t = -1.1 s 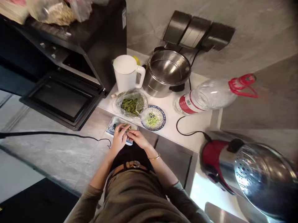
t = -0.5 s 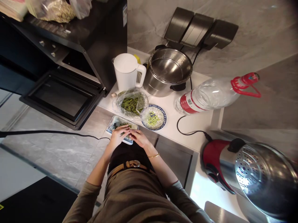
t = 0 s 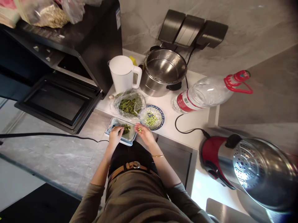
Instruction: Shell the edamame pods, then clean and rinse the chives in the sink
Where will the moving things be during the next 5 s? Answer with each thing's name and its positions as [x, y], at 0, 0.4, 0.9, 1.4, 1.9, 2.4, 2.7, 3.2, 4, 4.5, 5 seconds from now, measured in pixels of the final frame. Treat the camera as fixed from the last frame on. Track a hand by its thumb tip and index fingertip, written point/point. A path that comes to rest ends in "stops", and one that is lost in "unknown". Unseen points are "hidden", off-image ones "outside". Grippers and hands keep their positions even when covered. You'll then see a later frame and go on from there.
green edamame pod: hidden hidden hidden [127, 111] [132, 127] [132, 126] [133, 126] [133, 127] [130, 129] stops
handful of shelled edamame beans: [140, 129] [151, 116] hidden hidden hidden hidden hidden hidden hidden hidden hidden
left hand: [123, 129]/[125, 128] [122, 111]/[124, 108] [120, 109]/[119, 105] [131, 111]/[131, 108] [133, 127]/[133, 126] [133, 127]/[131, 129] [130, 127]/[132, 129] [133, 126]/[131, 135] [129, 126]/[126, 136] [130, 127]/[129, 136] [130, 128]/[131, 131]
right hand: [139, 125]/[137, 124] [153, 118]/[150, 115] [146, 120]/[144, 118] [140, 118]/[138, 119] [135, 123]/[134, 127] [134, 124]/[133, 124] [134, 125]/[132, 124] [134, 125]/[133, 124] [131, 126]/[130, 126] [132, 124]/[131, 127] [132, 125]/[133, 131]

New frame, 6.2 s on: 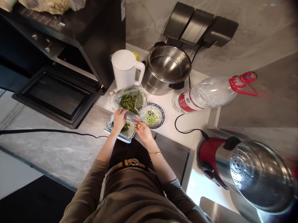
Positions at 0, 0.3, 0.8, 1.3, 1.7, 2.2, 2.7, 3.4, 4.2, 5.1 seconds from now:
green edamame pod: hidden hidden [135, 119] [135, 123] [135, 125] [122, 128] [124, 128] [128, 129] [118, 126] hidden
left hand: [125, 114]/[129, 111] [130, 106]/[133, 108] [136, 120]/[134, 120] [134, 125]/[134, 127] [134, 127]/[134, 132] [120, 120]/[118, 128] [123, 126]/[122, 130] [126, 125]/[127, 132] [119, 126]/[119, 127] [130, 111]/[130, 111]
right hand: [138, 122]/[137, 120] [139, 123]/[138, 120] [138, 120]/[137, 118] [136, 121]/[136, 121] [135, 122]/[135, 120] [126, 129]/[126, 131] [131, 124]/[131, 126] [128, 127]/[129, 128] [140, 121]/[138, 119] [139, 118]/[138, 116]

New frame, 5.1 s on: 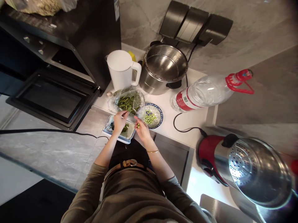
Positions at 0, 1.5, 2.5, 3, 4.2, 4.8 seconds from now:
green edamame pod: [125, 114] [133, 127] [121, 128] [130, 129] [126, 127] hidden
handful of shelled edamame beans: [138, 126] hidden [134, 132] [133, 133] [150, 118] hidden
left hand: [128, 112]/[128, 112] [132, 128]/[132, 132] [121, 128]/[123, 128] [129, 129]/[132, 126] [127, 130]/[128, 128] [144, 123]/[146, 119]
right hand: [137, 119]/[136, 117] [133, 127]/[133, 127] [131, 127]/[132, 126] [131, 128]/[132, 126] [150, 118]/[149, 117] [150, 118]/[151, 117]

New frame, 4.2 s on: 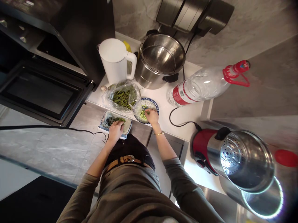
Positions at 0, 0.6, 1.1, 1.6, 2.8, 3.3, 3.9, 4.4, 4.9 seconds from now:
green edamame pod: hidden [141, 115] [144, 119] [136, 118] [121, 112] [123, 113] [126, 114] [122, 115] [128, 115]
left hand: [122, 126]/[124, 123] [139, 118]/[141, 113] [142, 119]/[143, 117] [133, 122]/[134, 121] [119, 111]/[122, 114] [121, 116]/[122, 115] [122, 116]/[125, 118] [120, 116]/[123, 116] [125, 118]/[127, 119]
right hand: [146, 112]/[145, 111] [145, 113]/[146, 111] [144, 115]/[145, 121] [138, 118]/[137, 118] [119, 114]/[121, 110] [125, 112]/[125, 111] [128, 112]/[127, 110] [127, 112]/[126, 112] [131, 110]/[130, 111]

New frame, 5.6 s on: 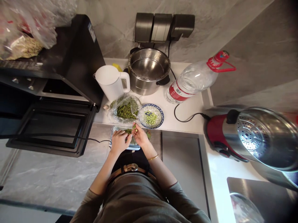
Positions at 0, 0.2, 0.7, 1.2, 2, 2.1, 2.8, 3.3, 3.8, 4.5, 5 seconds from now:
green edamame pod: hidden hidden hidden hidden hidden [130, 132] [133, 129] [132, 127] [131, 127] stops
left hand: [131, 134]/[128, 140] [131, 134]/[126, 136] [129, 132]/[129, 136] [129, 129]/[129, 135] [126, 133]/[127, 130] [129, 134]/[129, 132] [131, 128]/[133, 133] [130, 125]/[131, 131] [130, 129]/[130, 130] [129, 128]/[127, 129] [129, 126]/[130, 129]
right hand: [135, 124]/[135, 124] [132, 126]/[134, 128] [130, 128]/[134, 131] [131, 128]/[132, 129] [132, 129]/[134, 130] [131, 129]/[133, 130] [133, 128]/[134, 131] [133, 125]/[133, 125] [132, 124]/[132, 125] [132, 124]/[131, 123] [129, 126]/[130, 124]

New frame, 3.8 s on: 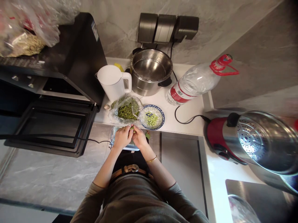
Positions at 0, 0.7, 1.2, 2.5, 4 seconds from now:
green edamame pod: [132, 128] [130, 127] [130, 128] [121, 130] hidden
left hand: [131, 130]/[131, 130] [130, 129]/[128, 129] [130, 127]/[131, 130] [121, 129]/[122, 128] [130, 135]/[130, 138]
right hand: [133, 125]/[133, 126] [133, 125]/[133, 124] [131, 127]/[131, 125] [128, 131]/[127, 130] [132, 130]/[133, 131]

